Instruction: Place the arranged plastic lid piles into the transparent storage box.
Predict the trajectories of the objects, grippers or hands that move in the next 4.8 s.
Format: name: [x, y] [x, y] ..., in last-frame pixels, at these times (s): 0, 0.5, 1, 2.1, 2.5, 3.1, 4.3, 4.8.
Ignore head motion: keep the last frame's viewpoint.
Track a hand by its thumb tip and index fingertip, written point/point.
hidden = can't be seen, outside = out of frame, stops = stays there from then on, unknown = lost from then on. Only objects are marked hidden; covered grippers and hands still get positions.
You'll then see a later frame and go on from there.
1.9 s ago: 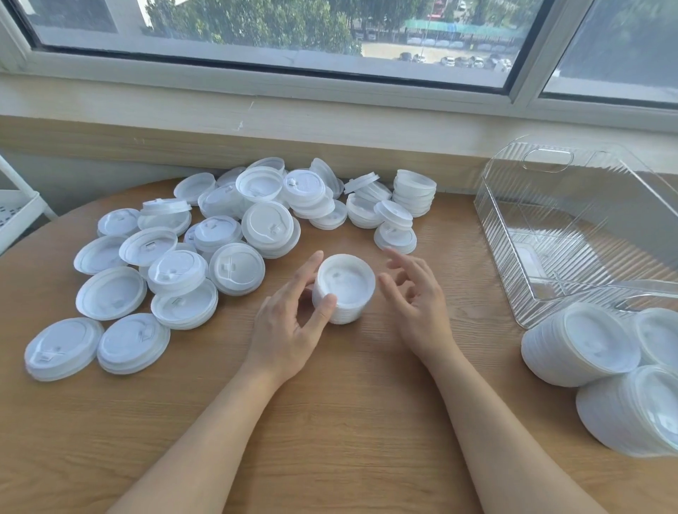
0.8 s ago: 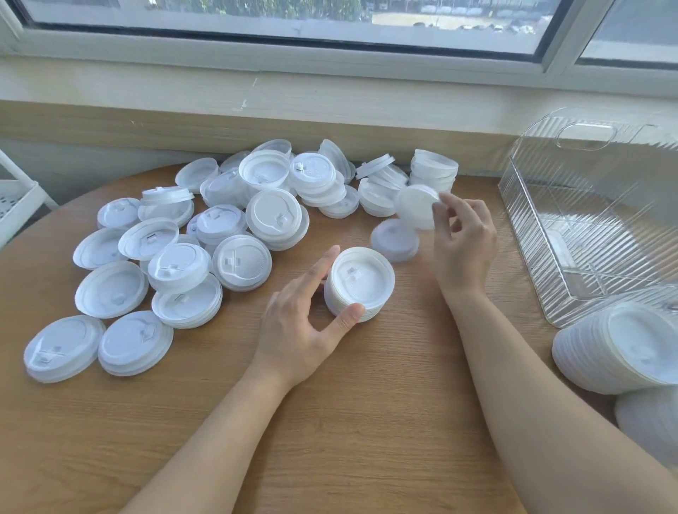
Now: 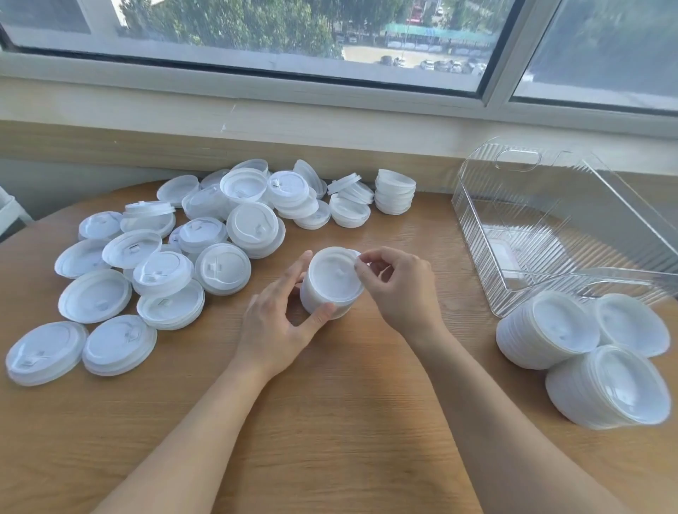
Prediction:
tall stack of white lids: [331, 288] [332, 283] [323, 285] stops
white plastic lid: [364, 237] [364, 237] [364, 237] [349, 261] [363, 269] [365, 269] [313, 273] [316, 271]
left hand: [335, 306]/[310, 253] [329, 299]/[306, 250] [317, 292]/[305, 250] [305, 285]/[299, 251] [338, 313]/[305, 253] [335, 314]/[303, 252] [331, 313]/[303, 250] [300, 288]/[302, 252]
right hand: [359, 263]/[360, 265] [345, 283]/[354, 250] [334, 293]/[343, 256] [337, 281]/[359, 238] [346, 291]/[386, 238] [351, 295]/[395, 232] [316, 286]/[332, 248] [316, 290]/[335, 250]

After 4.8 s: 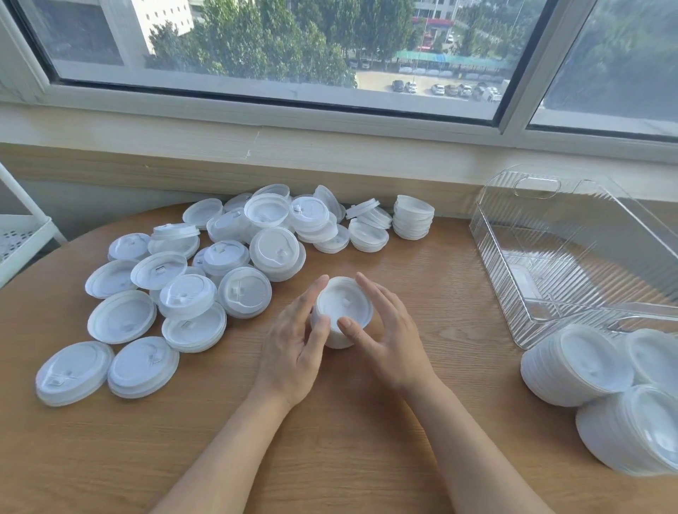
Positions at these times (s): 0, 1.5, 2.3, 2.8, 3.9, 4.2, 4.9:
tall stack of white lids: [342, 311] [343, 305] [341, 308] [335, 329] [334, 332] [334, 328] [331, 321]
white plastic lid: [368, 230] [366, 230] [378, 256] [341, 316] [335, 325] [336, 321] hidden
white plastic lid: [368, 236] [368, 236] [373, 250] stops
white plastic lid: [368, 242] [368, 242] [371, 258] stops
left hand: [323, 315]/[325, 278] [353, 332]/[321, 275] [355, 334]/[321, 282] [349, 362]/[315, 300] [332, 353]/[319, 305] [336, 353]/[319, 301] [340, 355]/[309, 297]
right hand: [339, 317]/[356, 275] [373, 246]/[374, 233] [392, 280]/[388, 274] [361, 341]/[356, 337] [345, 340]/[356, 299] [348, 335]/[354, 296] [368, 271]/[367, 270]

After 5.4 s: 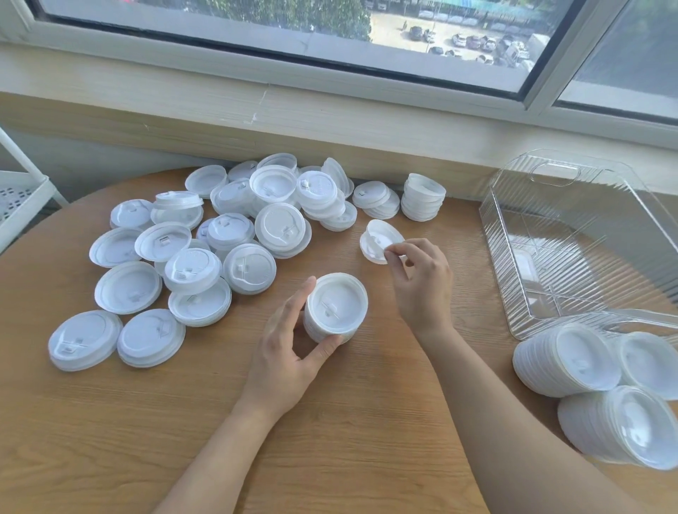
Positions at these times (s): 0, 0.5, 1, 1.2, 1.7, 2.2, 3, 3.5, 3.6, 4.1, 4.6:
white plastic lid: [386, 236] [343, 299] [340, 301] [337, 301] [337, 303] hidden hidden hidden hidden hidden hidden
white plastic lid: [375, 250] [375, 250] [375, 250] [375, 250] [375, 250] [380, 247] [384, 248] [352, 291] [346, 301] stops
left hand: [342, 342]/[317, 282] [344, 342]/[312, 279] [323, 325]/[315, 280] [321, 323]/[313, 282] [323, 322]/[316, 283] [320, 321]/[311, 280] [321, 322]/[314, 281] stops
right hand: [391, 253]/[390, 256] [360, 321]/[359, 324] [355, 309]/[361, 272] [349, 308]/[358, 273] [347, 317]/[357, 278] [389, 268]/[389, 254] [390, 267]/[389, 267] [372, 316]/[371, 314] [369, 320]/[367, 322] [370, 305]/[372, 273] [360, 305]/[362, 271]

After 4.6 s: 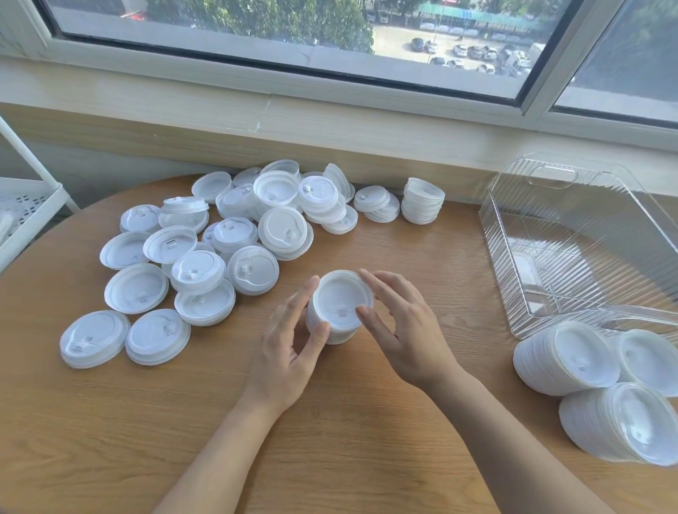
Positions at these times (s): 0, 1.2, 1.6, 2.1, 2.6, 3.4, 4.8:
tall stack of white lids: [339, 306] [259, 319] [234, 325] [233, 326] [252, 316] [308, 307] [385, 336]
white plastic lid: [254, 269] [254, 269] [247, 268] [250, 269] [311, 270] [324, 283] [391, 328]
left hand: [326, 323]/[316, 279] [281, 345]/[235, 290] [254, 346]/[201, 298] [251, 347]/[198, 297] [272, 342]/[225, 287] [330, 332]/[290, 273] [385, 359]/[372, 307]
right hand: [360, 303]/[362, 271] [294, 280]/[288, 264] [258, 299]/[248, 255] [251, 293]/[243, 244] [293, 296]/[304, 242] [321, 310]/[344, 267] [399, 353]/[411, 296]

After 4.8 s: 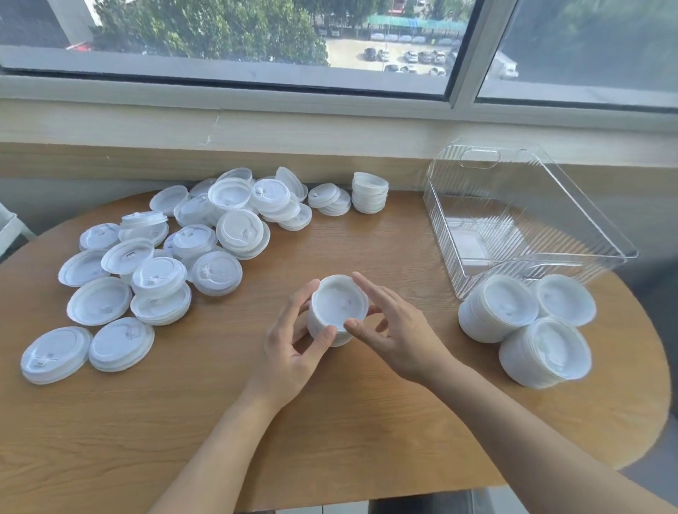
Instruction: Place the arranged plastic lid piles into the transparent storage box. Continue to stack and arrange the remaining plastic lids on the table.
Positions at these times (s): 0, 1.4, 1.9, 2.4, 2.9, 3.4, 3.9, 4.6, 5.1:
tall stack of white lids: [337, 309] [469, 340] [476, 341] stops
left hand: [335, 326]/[320, 284] [486, 364]/[475, 316] [495, 364]/[481, 314] [490, 366]/[474, 310] [427, 351]/[408, 292] [288, 330]/[265, 278] [206, 324]/[176, 281] [217, 297]/[193, 262] [224, 302]/[202, 269]
right hand: [345, 319]/[354, 270] [545, 376]/[608, 312] [537, 373]/[603, 310] [549, 371]/[608, 305] [459, 373]/[493, 288] [304, 361]/[325, 275] [217, 323]/[221, 254] [215, 257]/[228, 209] [245, 265]/[252, 239]

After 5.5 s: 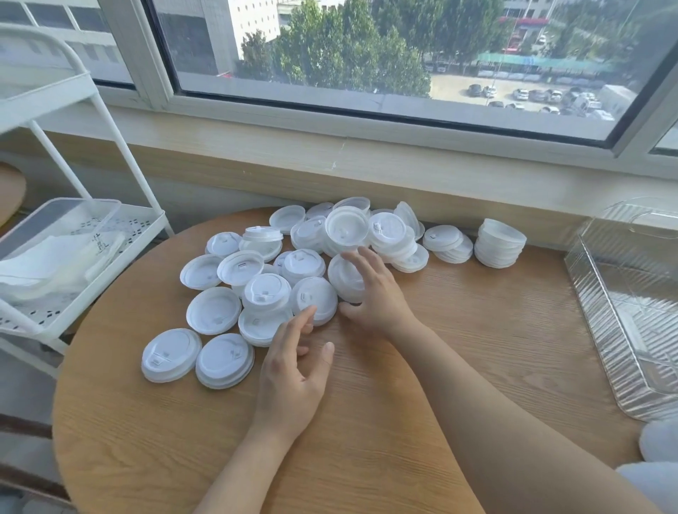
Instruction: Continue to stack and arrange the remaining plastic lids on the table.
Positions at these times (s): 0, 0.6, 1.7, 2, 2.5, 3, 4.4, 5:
small pile of white lids: [350, 278] [360, 310] [331, 304] [335, 308] [373, 325] [426, 321] [447, 325] [447, 325]
short stack of white lids: [171, 355] [171, 355] [190, 323] [207, 329] [261, 347] hidden [299, 364] [299, 364]
short stack of white lids: [225, 360] [225, 360] [225, 360] [224, 377] [262, 415] [308, 445] [370, 385] [363, 383]
short stack of white lids: [264, 325] [264, 325] [258, 322] [263, 325] [316, 345] [377, 357] [409, 355] [398, 362]
shallow nest of white lids: [214, 311] [214, 311] [207, 292] [224, 298] [282, 316] [350, 327] [341, 323] [341, 323]
white plastic sip lid: [266, 294] [266, 294] [253, 275] [263, 272] [307, 267] [349, 276] stops
white plastic lid: [240, 268] [240, 268] [221, 254] [218, 273] [277, 283] [337, 292] hidden hidden
white plastic lid: [201, 272] [201, 272] [180, 262] [189, 263] [247, 277] [308, 288] [307, 299] [307, 299]
short stack of white lids: [314, 300] [314, 300] [314, 300] [304, 297] [334, 302] [384, 298] stops
left hand: [329, 344]/[317, 307] [296, 344]/[283, 308] [237, 306]/[219, 263] [250, 316]/[238, 273] [311, 341]/[298, 291] [384, 348]/[364, 300] [395, 411]/[371, 341] [406, 406]/[373, 343]
right hand: [340, 305]/[341, 255] [341, 337]/[360, 272] [303, 332]/[308, 262] [312, 339]/[311, 273] [356, 356]/[355, 287] [403, 342]/[421, 282] [439, 384]/[434, 375] [423, 394]/[422, 396]

